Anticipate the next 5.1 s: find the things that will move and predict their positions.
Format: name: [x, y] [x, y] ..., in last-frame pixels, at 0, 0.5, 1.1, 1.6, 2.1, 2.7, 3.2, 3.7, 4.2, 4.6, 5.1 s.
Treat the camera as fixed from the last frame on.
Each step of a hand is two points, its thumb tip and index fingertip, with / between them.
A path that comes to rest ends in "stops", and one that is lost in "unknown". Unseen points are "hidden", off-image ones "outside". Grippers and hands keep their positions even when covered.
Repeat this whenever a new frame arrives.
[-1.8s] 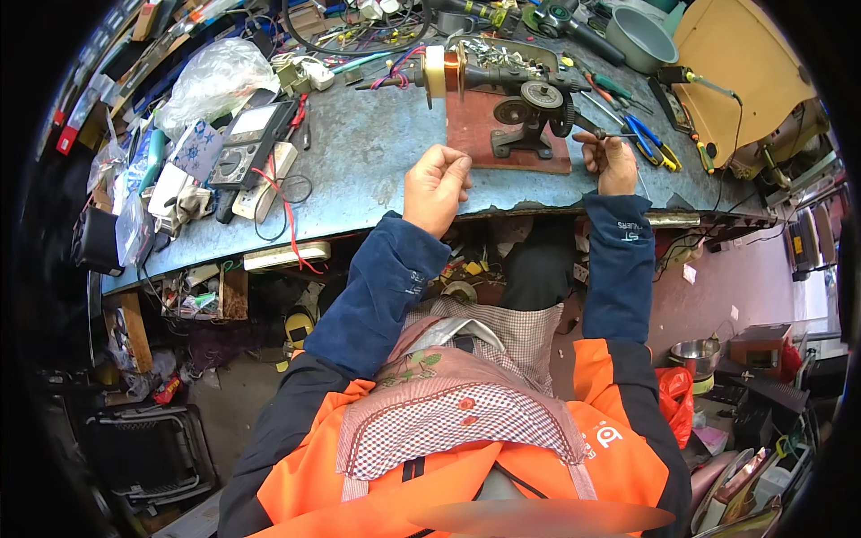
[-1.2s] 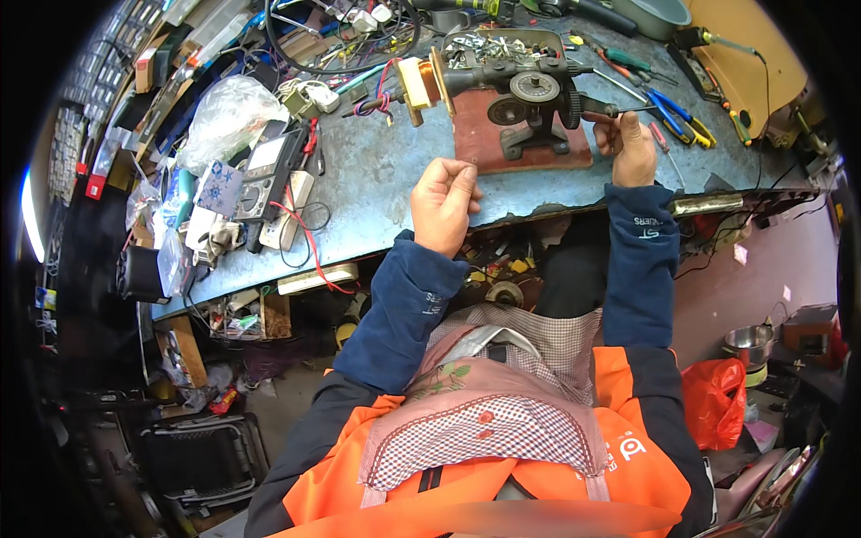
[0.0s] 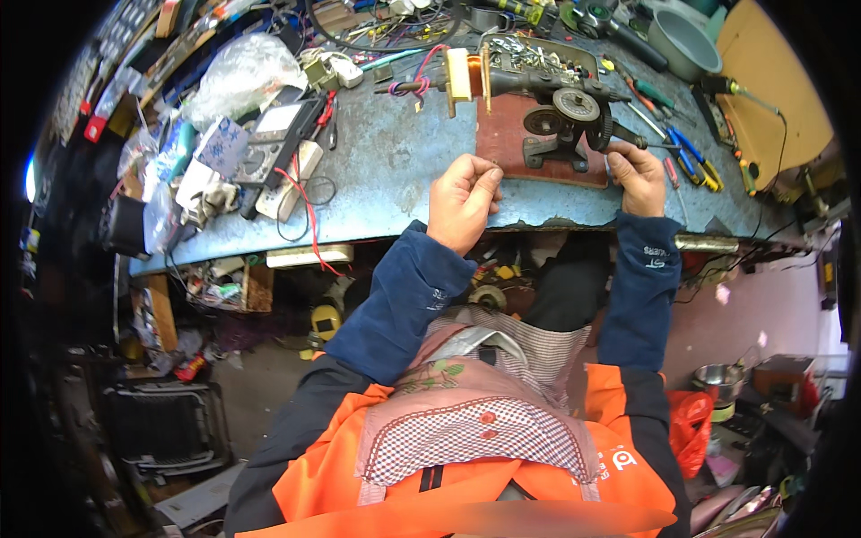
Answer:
left hand: [498, 174]/[497, 178] [507, 174]/[504, 177] [507, 176]/[504, 177] [503, 175]/[502, 178] [495, 175]/[494, 180] [495, 175]/[495, 179] [457, 160]/[432, 138] [465, 60]/[469, 51] [475, 68]/[481, 67] stops

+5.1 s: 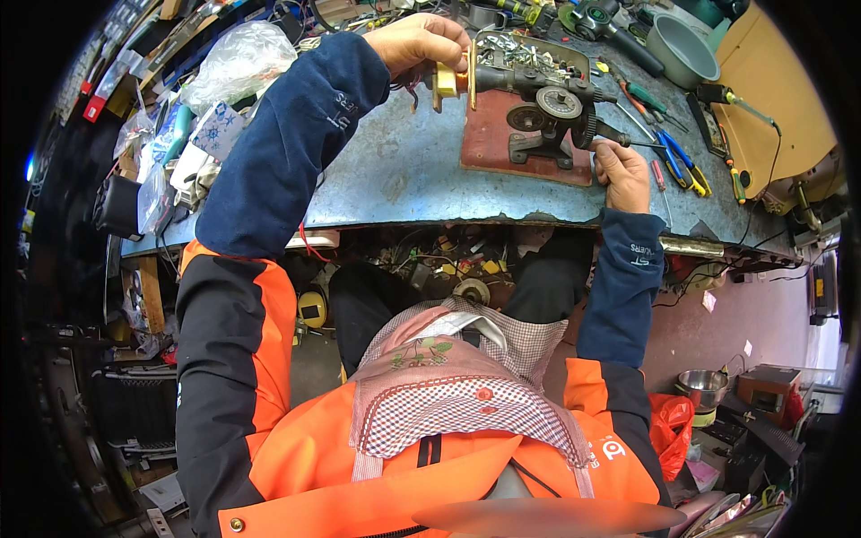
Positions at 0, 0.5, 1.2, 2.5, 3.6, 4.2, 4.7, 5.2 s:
left hand: [460, 65]/[467, 66] [464, 64]/[468, 63] [461, 64]/[475, 64] [459, 64]/[485, 57] [427, 184]/[432, 179] [433, 187]/[435, 181] stops

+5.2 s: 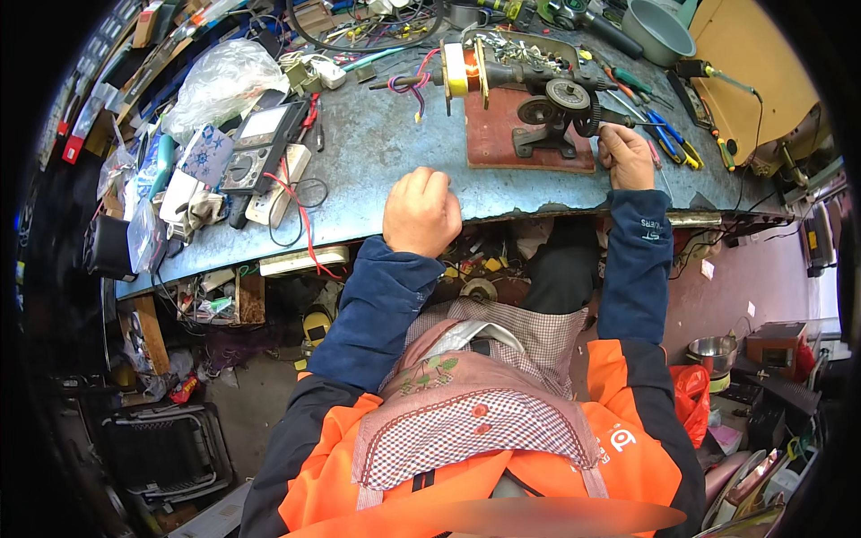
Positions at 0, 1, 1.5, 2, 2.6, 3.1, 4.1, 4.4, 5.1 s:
coil winder crank handle: [630, 122] [630, 122] [630, 122] [630, 122] [630, 122] [632, 119] [601, 117] [617, 154] [600, 124]
right hand: [605, 128]/[593, 128] [598, 125]/[589, 127] [598, 127]/[588, 129] [597, 127]/[589, 132] [598, 128]/[589, 127] [642, 126]/[659, 101] [609, 125]/[606, 120] [633, 151]/[626, 149] [604, 123]/[599, 129]

